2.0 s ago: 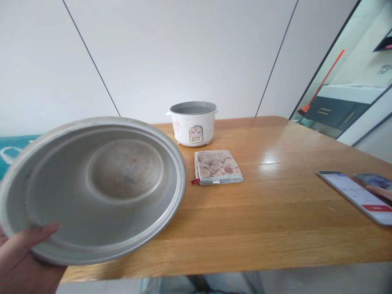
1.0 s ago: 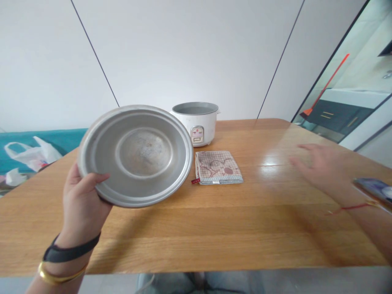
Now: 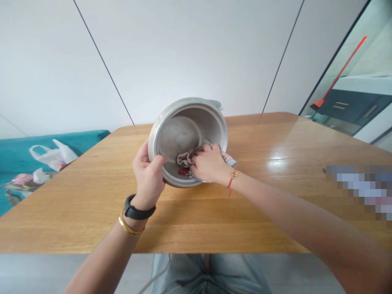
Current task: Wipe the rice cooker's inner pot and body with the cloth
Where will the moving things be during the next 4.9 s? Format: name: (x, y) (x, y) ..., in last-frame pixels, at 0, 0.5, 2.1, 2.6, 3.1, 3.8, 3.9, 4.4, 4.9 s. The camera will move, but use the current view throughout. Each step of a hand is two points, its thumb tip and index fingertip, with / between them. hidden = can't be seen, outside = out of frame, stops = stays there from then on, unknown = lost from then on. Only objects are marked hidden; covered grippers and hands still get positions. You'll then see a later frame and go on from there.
silver metal inner pot: (187, 140) (182, 148) (203, 156) (219, 139) (225, 136) (205, 137) (197, 143) (206, 154) (190, 122)
checkered floral cloth: (199, 161) (200, 174) (227, 147) (198, 122) (195, 121) (192, 119) (183, 128) (220, 126) hidden
left hand: (169, 157)/(163, 142) (161, 148)/(162, 132) (183, 151)/(186, 136) (187, 139)/(179, 134) (185, 154)/(172, 144) (179, 166)/(163, 159) (182, 168)/(166, 160) (184, 170)/(172, 160) (169, 159)/(151, 150)
right hand: (188, 163)/(193, 164) (207, 188)/(190, 172) (215, 159)/(212, 160) (182, 132)/(180, 120) unknown

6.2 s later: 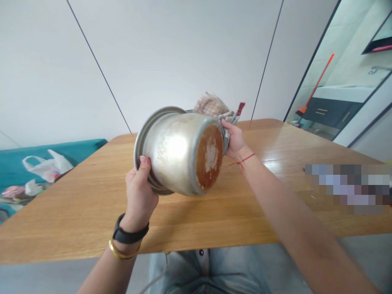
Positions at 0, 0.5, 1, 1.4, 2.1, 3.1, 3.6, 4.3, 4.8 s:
silver metal inner pot: (179, 152) (177, 142) (177, 157) (181, 171) (197, 149) (246, 126) (243, 127) (237, 130) (237, 130)
white rice cooker body: (191, 116) (191, 116) (191, 116) (191, 116) (191, 116) (191, 116) (187, 122) (178, 135) (190, 142)
checkered floral cloth: (217, 113) (206, 165) (190, 109) (177, 136) (207, 192) (224, 197) (224, 197) (216, 157) (199, 151)
left hand: (145, 154)/(154, 163) (156, 154)/(166, 147) (149, 155)/(160, 148) (159, 155)/(164, 154) (190, 179)/(184, 193) (179, 117)/(176, 119) unknown
right hand: (215, 116)/(207, 120) (172, 186)/(192, 156) (184, 130)/(180, 113) (174, 167)/(168, 145) (205, 160)/(189, 169) (261, 127)/(265, 127) unknown

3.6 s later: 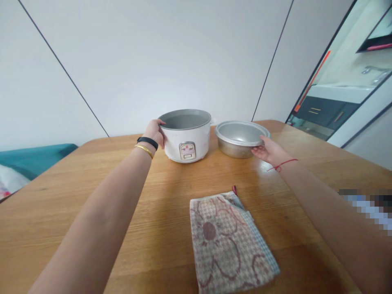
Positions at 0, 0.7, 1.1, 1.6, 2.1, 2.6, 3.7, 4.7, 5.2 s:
silver metal inner pot: (258, 142) (267, 164) stops
checkered floral cloth: (228, 241) (219, 189) (194, 182) (162, 174) (201, 117) (169, 161) (206, 210) (180, 196) (237, 163)

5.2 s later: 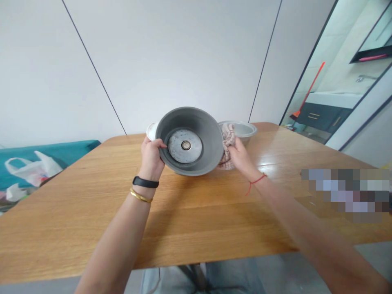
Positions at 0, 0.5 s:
left hand: (163, 144)/(158, 134) (171, 139)/(167, 141)

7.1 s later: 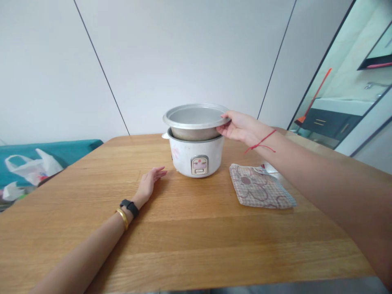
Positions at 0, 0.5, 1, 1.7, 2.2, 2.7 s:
silver metal inner pot: (196, 122) (197, 131) (198, 129) (198, 129) (199, 129) (242, 116)
white rice cooker body: (196, 153) (196, 153) (196, 153) (198, 149) (199, 148) (241, 133)
left hand: (158, 166)/(166, 168) (155, 165)/(167, 169) (155, 164)/(166, 169) (171, 138)/(168, 135) unknown
right hand: (218, 115)/(220, 111) (216, 129)/(225, 128) (185, 155)/(184, 134) (211, 150)/(228, 142) (198, 165)/(224, 140) (232, 143)/(257, 127)

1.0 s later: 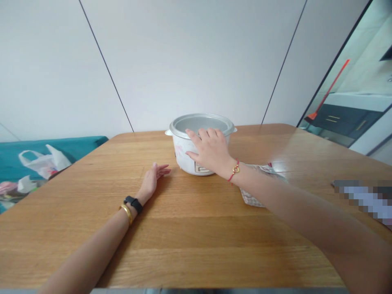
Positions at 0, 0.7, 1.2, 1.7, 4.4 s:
silver metal inner pot: (202, 125) (202, 125) (203, 126) (248, 112) (274, 109)
white rice cooker body: (200, 148) (201, 146) (203, 145) (247, 129) (271, 126)
left hand: (157, 161)/(169, 166) (173, 135)/(171, 131) unknown
right hand: (188, 152)/(186, 131) (215, 148)/(233, 139) (201, 162)/(229, 138) (236, 140)/(264, 123) unknown

